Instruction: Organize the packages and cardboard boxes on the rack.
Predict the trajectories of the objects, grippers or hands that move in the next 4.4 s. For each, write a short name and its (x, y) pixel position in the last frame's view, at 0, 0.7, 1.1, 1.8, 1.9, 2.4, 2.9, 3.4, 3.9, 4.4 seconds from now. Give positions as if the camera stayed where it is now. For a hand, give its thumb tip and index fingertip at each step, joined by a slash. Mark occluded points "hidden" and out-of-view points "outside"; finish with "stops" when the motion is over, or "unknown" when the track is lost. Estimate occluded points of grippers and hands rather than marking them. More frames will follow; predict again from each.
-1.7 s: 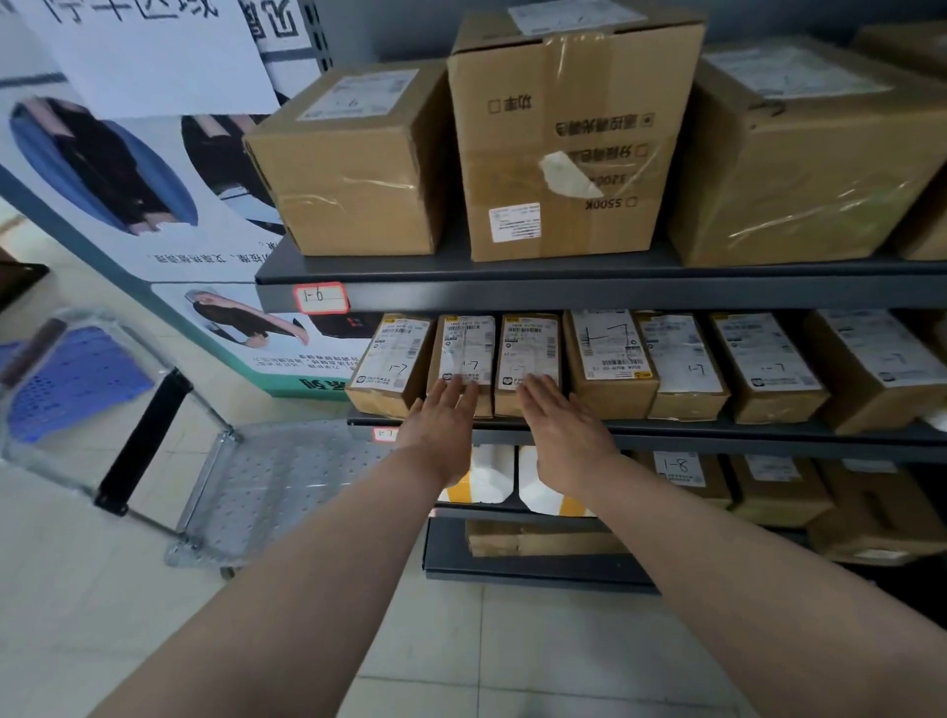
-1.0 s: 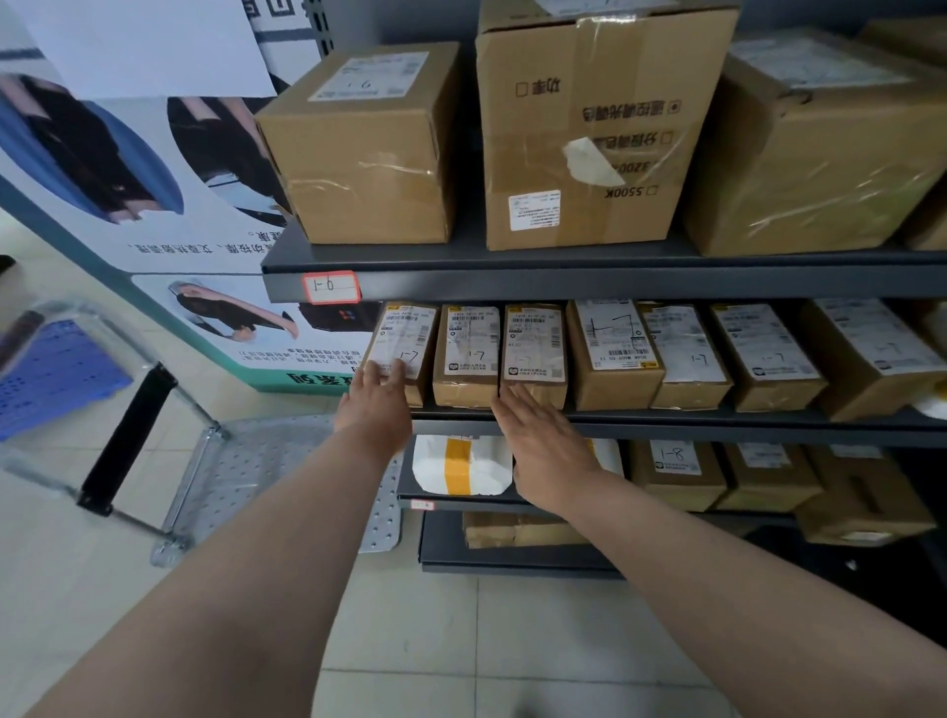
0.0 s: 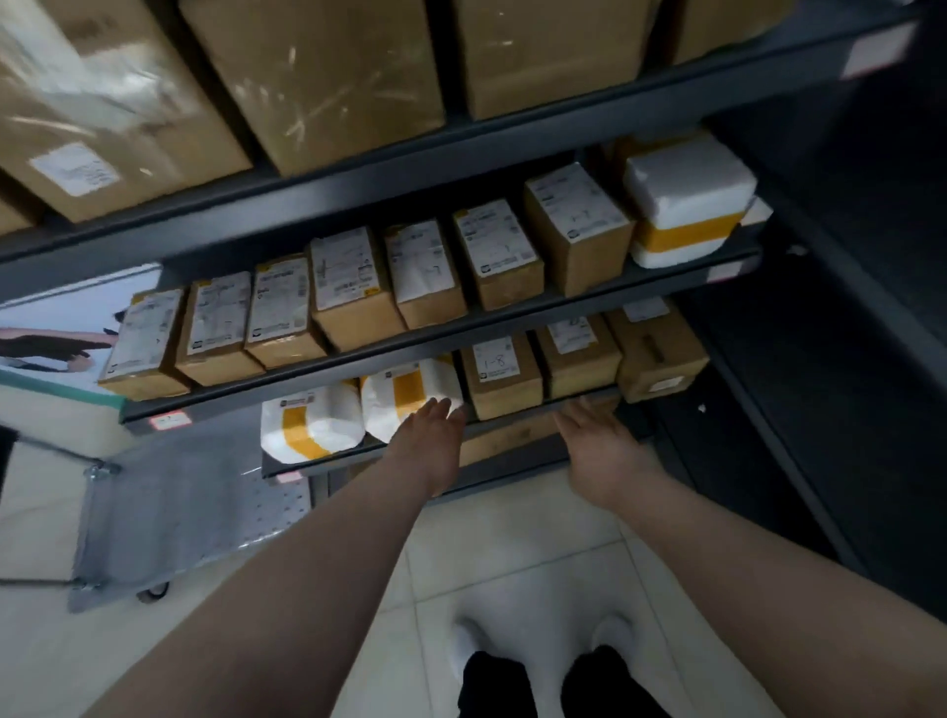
long brown carton with barcode and small sticker: (656, 349) (656, 349) (656, 349) (658, 339) (655, 335) (649, 326) (643, 336) stops
left hand: (446, 444)/(462, 392) (508, 426)/(517, 373) (499, 411)/(511, 355) (566, 400)/(580, 345) (568, 403)/(579, 349) (566, 405)/(579, 348) (437, 439)/(433, 383) (421, 443)/(424, 383) (365, 487)/(364, 423) (262, 468)/(215, 415)
right hand: (573, 455)/(558, 402) (591, 406)/(585, 359) (583, 393)/(570, 344) (669, 410)/(664, 355) (666, 402)/(658, 347) (648, 389)/(641, 330) (530, 418)/(514, 366) (496, 436)/(478, 386) (431, 450)/(420, 400) (299, 456)/(304, 386)

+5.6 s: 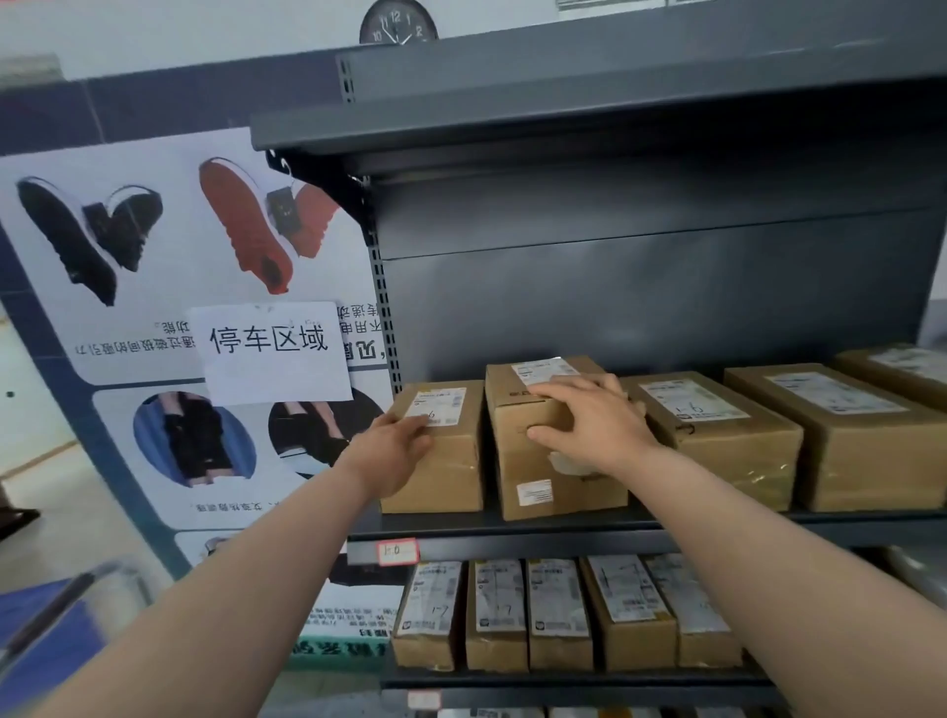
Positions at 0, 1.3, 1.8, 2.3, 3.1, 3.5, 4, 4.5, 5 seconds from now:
tall cardboard box with printed Chinese text: (555, 440) (531, 434) stops
cardboard box with glossy tape: (718, 437) (718, 437) (722, 445) (668, 444) (657, 438) stops
wide cardboard box marked 1-6: (851, 434) (851, 434) (811, 432) (764, 431) stops
narrow tall cardboard box with wrinkled label: (910, 385) (910, 385) (910, 385) (910, 385) outside (886, 420) (871, 419) stops
left hand: (427, 435)/(425, 417) (676, 413)/(674, 364) (727, 445)/(731, 406) (666, 433)/(689, 408) (824, 435)/(840, 392) (807, 427)/(818, 395) (807, 445)/(826, 384) (725, 628)/(712, 557) (503, 701)/(487, 636)
right hand: (527, 424)/(530, 379) (749, 420)/(757, 381) (815, 428)/(800, 392) (752, 426)/(746, 390) outside (900, 423)/(884, 384) (900, 449)/(889, 382) (817, 606)/(779, 559) (659, 671)/(630, 644)

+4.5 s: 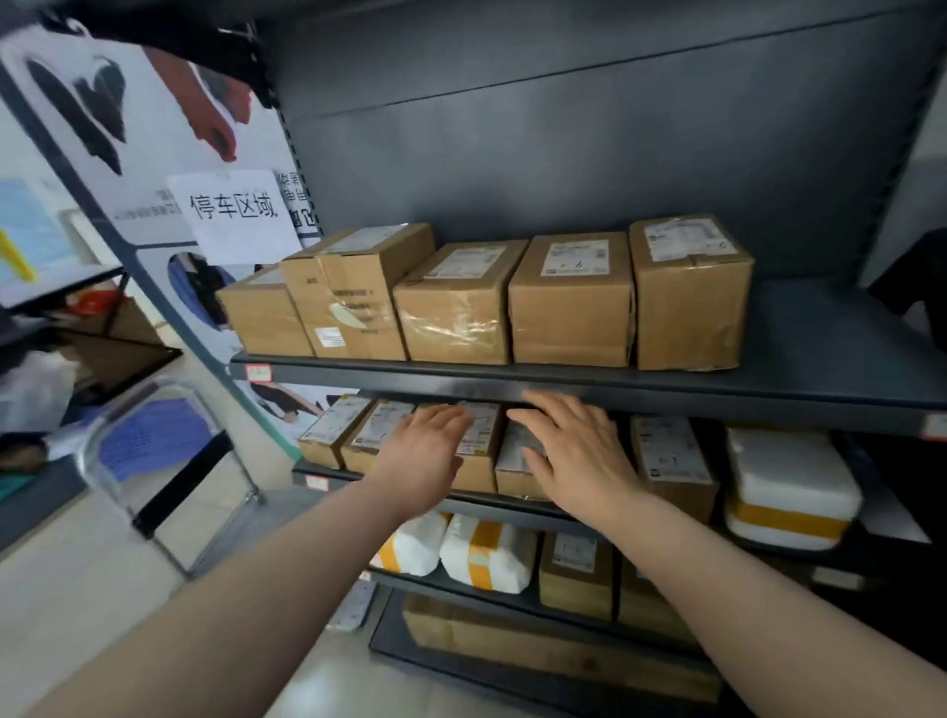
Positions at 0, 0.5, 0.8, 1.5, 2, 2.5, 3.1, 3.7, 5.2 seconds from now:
small slim taped carton: (473, 444) (473, 444) (448, 446) (439, 446) (408, 435) stops
carton with yellow-cornered label: (521, 456) (521, 456) (521, 456) (521, 456) (480, 447) (475, 451) (453, 440) stops
small carton with oversized label marked 1-7: (525, 455) (525, 455) (525, 455) (525, 455) (525, 455) (523, 453) (510, 453) (508, 446) (508, 446)
medium carton marked 1-7: (592, 464) (592, 464) (592, 464) (592, 464) (592, 464) (592, 464) (588, 462) (563, 461) (561, 447)
taller brown carton marked 1-7: (673, 463) (673, 463) (673, 463) (673, 463) (673, 463) (673, 463) (673, 463) (673, 463) (621, 461)
left hand: (457, 453)/(472, 402) (320, 481)/(329, 443) (298, 471)/(312, 436) (290, 467)/(336, 435) (356, 436)/(388, 399) (442, 459)/(484, 430) (467, 454)/(503, 416) (449, 471)/(496, 439) (579, 468)/(599, 424)
right hand: (524, 445)/(510, 407) (429, 481)/(421, 462) (367, 471)/(368, 447) (363, 475)/(364, 436) (431, 467)/(432, 415) (516, 488)/(512, 441) (569, 495)/(572, 439) (551, 504)/(546, 446) (678, 512)/(668, 441)

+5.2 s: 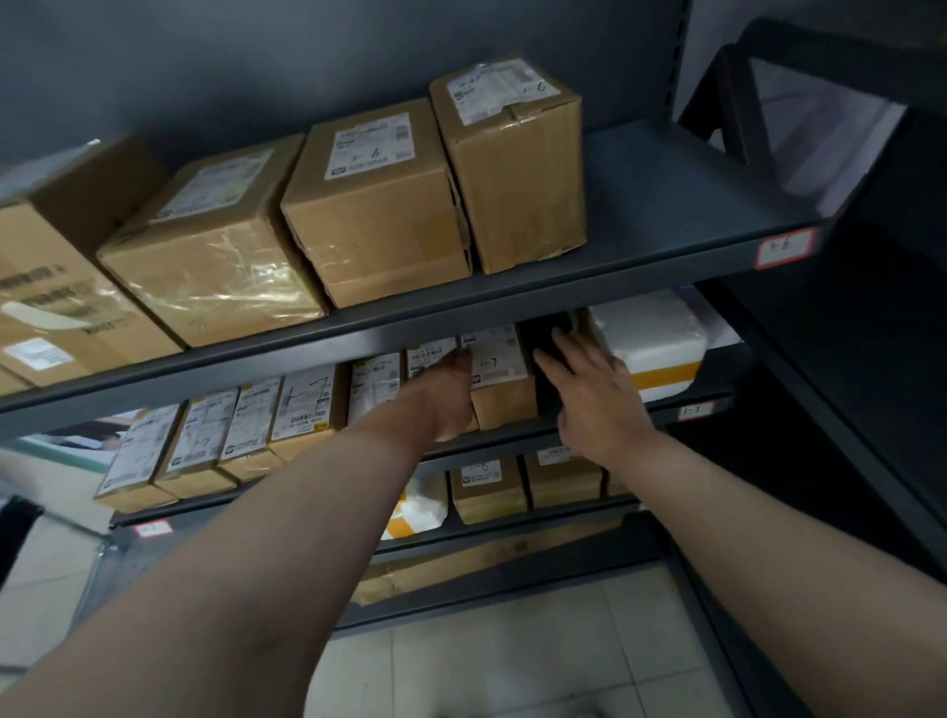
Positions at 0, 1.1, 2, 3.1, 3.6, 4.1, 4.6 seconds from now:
large white foam box with yellow band: (647, 345) (562, 358) (629, 339) stops
white foam box with yellow tape: (322, 529) (322, 529) (322, 529) (296, 514) (288, 516) stops
white foam box with yellow tape and patterned sticker: (417, 506) (417, 506) (417, 506) (399, 489) (382, 494) stops
left hand: (459, 398)/(466, 342) (486, 408)/(498, 348) (289, 581)/(300, 518) (311, 559)/(298, 507) (303, 556)/(291, 500) (463, 531)/(462, 474) (485, 525)/(496, 474)
right hand: (564, 408)/(538, 340) (586, 410)/(560, 337) (398, 572)/(383, 507) (344, 528)/(365, 492) (347, 527)/(367, 489) (503, 511)/(525, 474) (521, 506)/(539, 466)

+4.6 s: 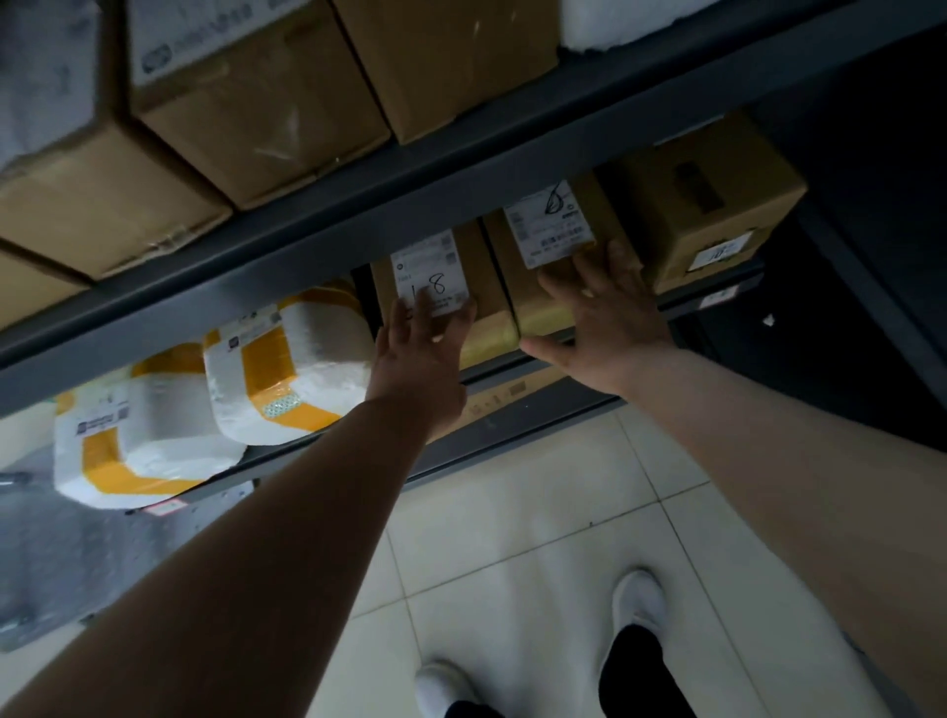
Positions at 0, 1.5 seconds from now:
brown carton marked 1-8: (444, 296) (411, 310)
brown carton with scribbled label: (559, 252) (515, 263)
long brown carton with barcode and small sticker: (707, 200) (663, 207)
left hand: (463, 378)/(467, 290) (559, 354)/(560, 249)
right hand: (521, 335)/(541, 262) (644, 323)/(624, 214)

